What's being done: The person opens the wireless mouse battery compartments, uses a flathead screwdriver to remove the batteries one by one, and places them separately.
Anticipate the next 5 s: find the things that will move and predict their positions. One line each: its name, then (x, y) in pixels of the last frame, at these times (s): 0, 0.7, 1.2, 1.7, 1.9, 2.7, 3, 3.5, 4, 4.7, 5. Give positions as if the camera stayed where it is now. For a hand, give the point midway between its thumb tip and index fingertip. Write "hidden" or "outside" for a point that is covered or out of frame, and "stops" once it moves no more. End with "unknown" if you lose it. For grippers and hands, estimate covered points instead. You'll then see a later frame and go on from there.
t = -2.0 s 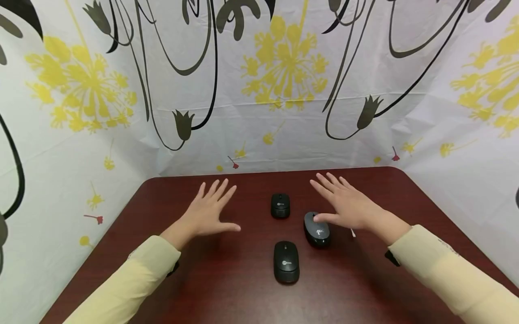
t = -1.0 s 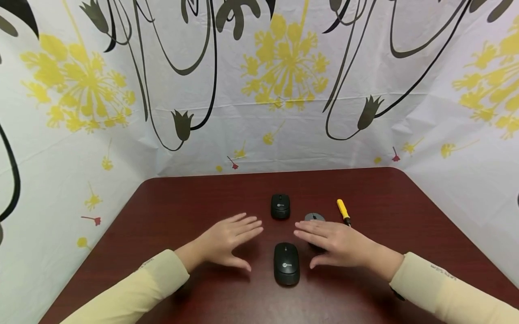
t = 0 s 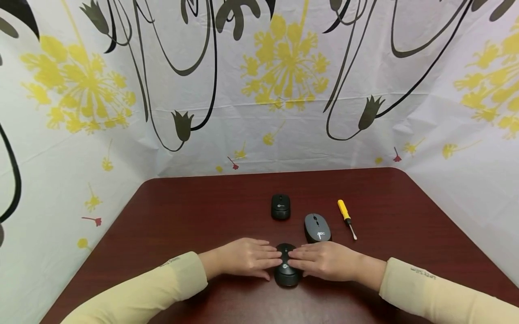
black wireless mouse: (286, 265) (287, 265) (286, 262) (282, 248) (282, 244) (276, 240) (275, 240) (275, 245) (274, 248) stops
left hand: (281, 271) (285, 269) (283, 263) (279, 247) (278, 243) (273, 229) (272, 228) (274, 237) (274, 241) stops
right hand: (300, 270) (298, 270) (299, 262) (295, 246) (295, 242) (289, 228) (288, 227) (289, 232) (288, 234) (285, 231) (282, 233)

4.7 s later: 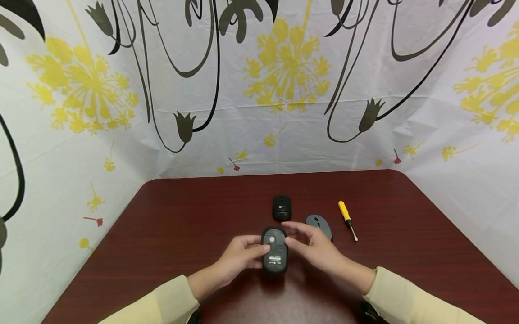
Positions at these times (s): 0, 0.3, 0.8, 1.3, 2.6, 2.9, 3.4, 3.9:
curved black battery cover: (278, 233) (280, 234) (279, 236) (279, 237) (279, 233) (281, 229) (286, 223) (297, 228)
blue and gold battery: hidden hidden hidden hidden (281, 255) (281, 252) (280, 248) (276, 243)
right hand: (287, 232) (284, 234) (281, 238) (280, 240) (280, 236) (283, 231) (291, 220) (304, 226)

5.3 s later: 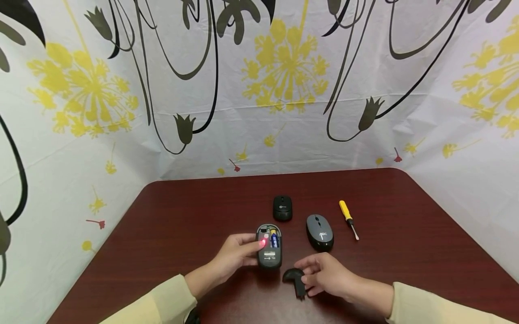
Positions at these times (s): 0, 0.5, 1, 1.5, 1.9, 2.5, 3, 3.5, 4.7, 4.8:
right hand: (302, 275) (301, 275) (301, 277) (302, 279) (302, 276) (304, 262) (312, 230) (330, 203) (350, 200) (350, 202)

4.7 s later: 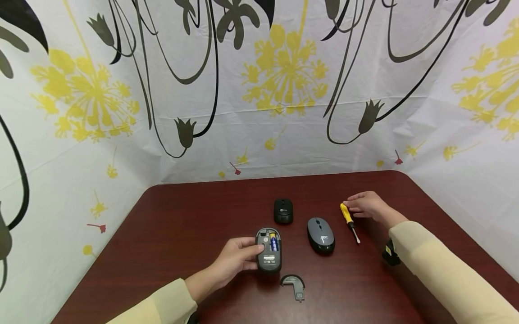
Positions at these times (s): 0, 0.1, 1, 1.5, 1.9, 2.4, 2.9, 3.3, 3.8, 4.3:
yellow-handled flathead screwdriver: (349, 220) (349, 220) (351, 221) (352, 222) (351, 222) (349, 212) (342, 212) (331, 215) (310, 215) (297, 211)
right hand: (351, 202) (351, 204) (348, 209) (347, 210) (347, 208) (348, 193) (342, 188) (331, 187) (315, 188) (304, 187)

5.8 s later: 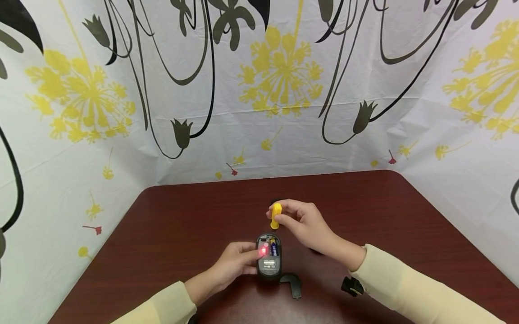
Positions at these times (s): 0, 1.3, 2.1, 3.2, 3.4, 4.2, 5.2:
yellow-handled flathead screwdriver: (275, 222) (286, 212) (285, 216) (282, 221) (282, 220) (284, 211) (332, 188)
right hand: (276, 216) (290, 199) (289, 205) (286, 210) (287, 209) (290, 198) (337, 175)

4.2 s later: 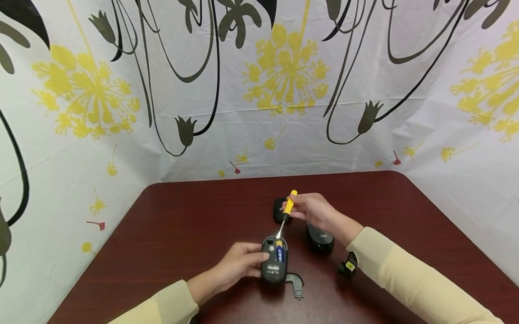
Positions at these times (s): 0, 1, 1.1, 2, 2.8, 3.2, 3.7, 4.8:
yellow-handled flathead screwdriver: (288, 211) (337, 188) (340, 189) (351, 210) (351, 220) stops
right hand: (293, 198) (342, 175) (344, 176) (356, 197) (353, 208) (352, 210) stops

